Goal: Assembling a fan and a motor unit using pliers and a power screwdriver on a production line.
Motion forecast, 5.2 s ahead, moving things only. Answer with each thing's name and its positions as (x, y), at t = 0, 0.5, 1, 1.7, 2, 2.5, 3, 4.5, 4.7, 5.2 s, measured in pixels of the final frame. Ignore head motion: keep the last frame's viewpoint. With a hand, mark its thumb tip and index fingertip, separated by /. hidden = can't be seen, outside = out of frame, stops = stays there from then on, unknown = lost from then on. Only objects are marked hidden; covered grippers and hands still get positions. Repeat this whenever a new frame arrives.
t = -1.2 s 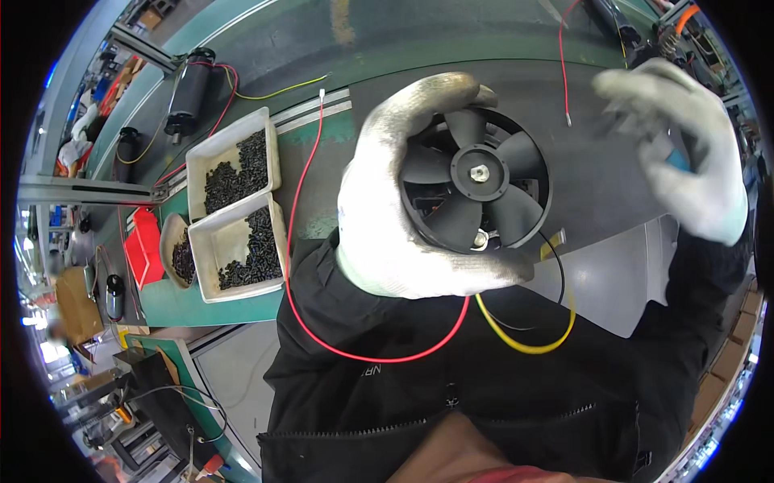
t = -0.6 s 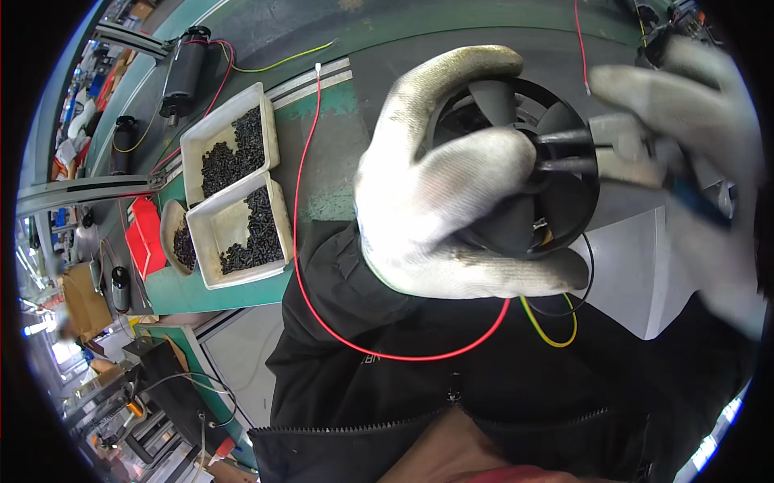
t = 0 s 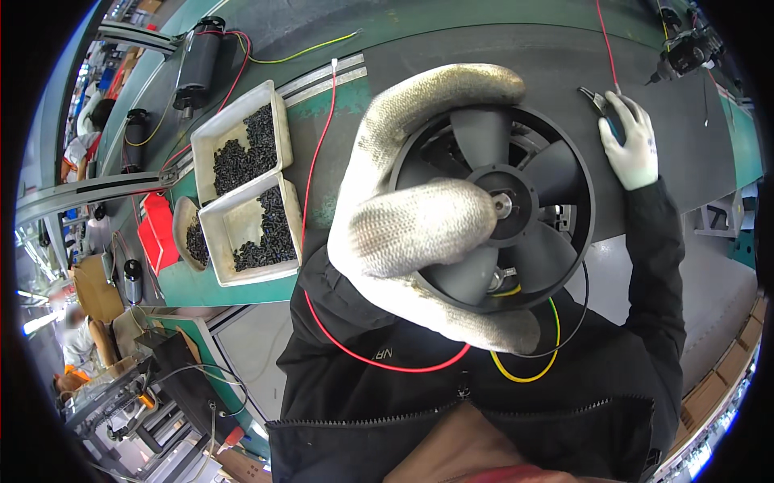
motor unit with black fan: (493, 206) (552, 52) outside outside stops
grey cylindrical motor with wires: (197, 65) (197, 65) (197, 65) (199, 61) (196, 48) (354, 15) outside (424, 85) (432, 82) (432, 82)
left hand: (535, 314)/(516, 165) (547, 188)/(560, 96) (540, 265)/(533, 258) (561, 263)/(562, 253) (550, 262)/(554, 256) (511, 182)/(503, 136) (438, 47)/(378, 18) (232, 135)/(220, 137) (247, 116)/(236, 116) (220, 139)/(220, 139)
right hand: (611, 122)/(613, 95) (531, 116)/(522, 83) outside (176, 133)/(192, 119) (199, 68)/(220, 48) (402, 21)/(444, 20) outside (466, 183)/(461, 186) (671, 130)/(629, 113) (672, 47)/(665, 28)

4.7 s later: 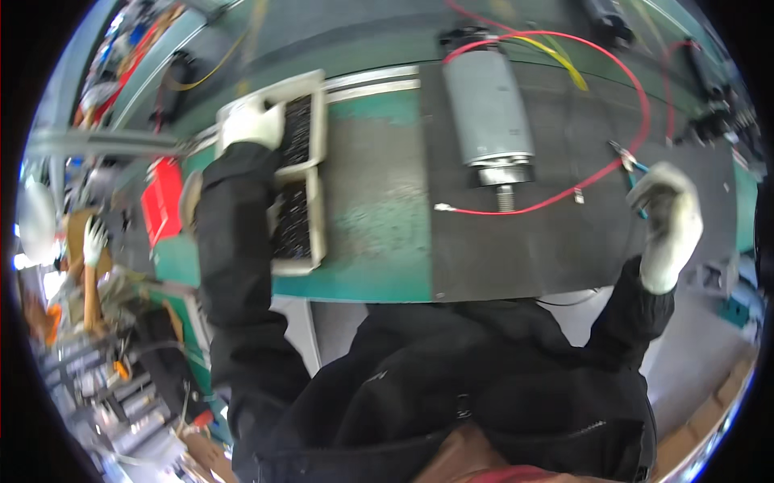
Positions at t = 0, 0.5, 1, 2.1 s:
power screwdriver: (711, 126) (706, 112) (678, 231) (632, 178)
left hand: (278, 103)/(266, 101) (249, 121)/(249, 120) (522, 215)/(549, 194) (479, 191)/(502, 193)
right hand: (686, 195)/(652, 174) (697, 113)/(694, 93) unknown

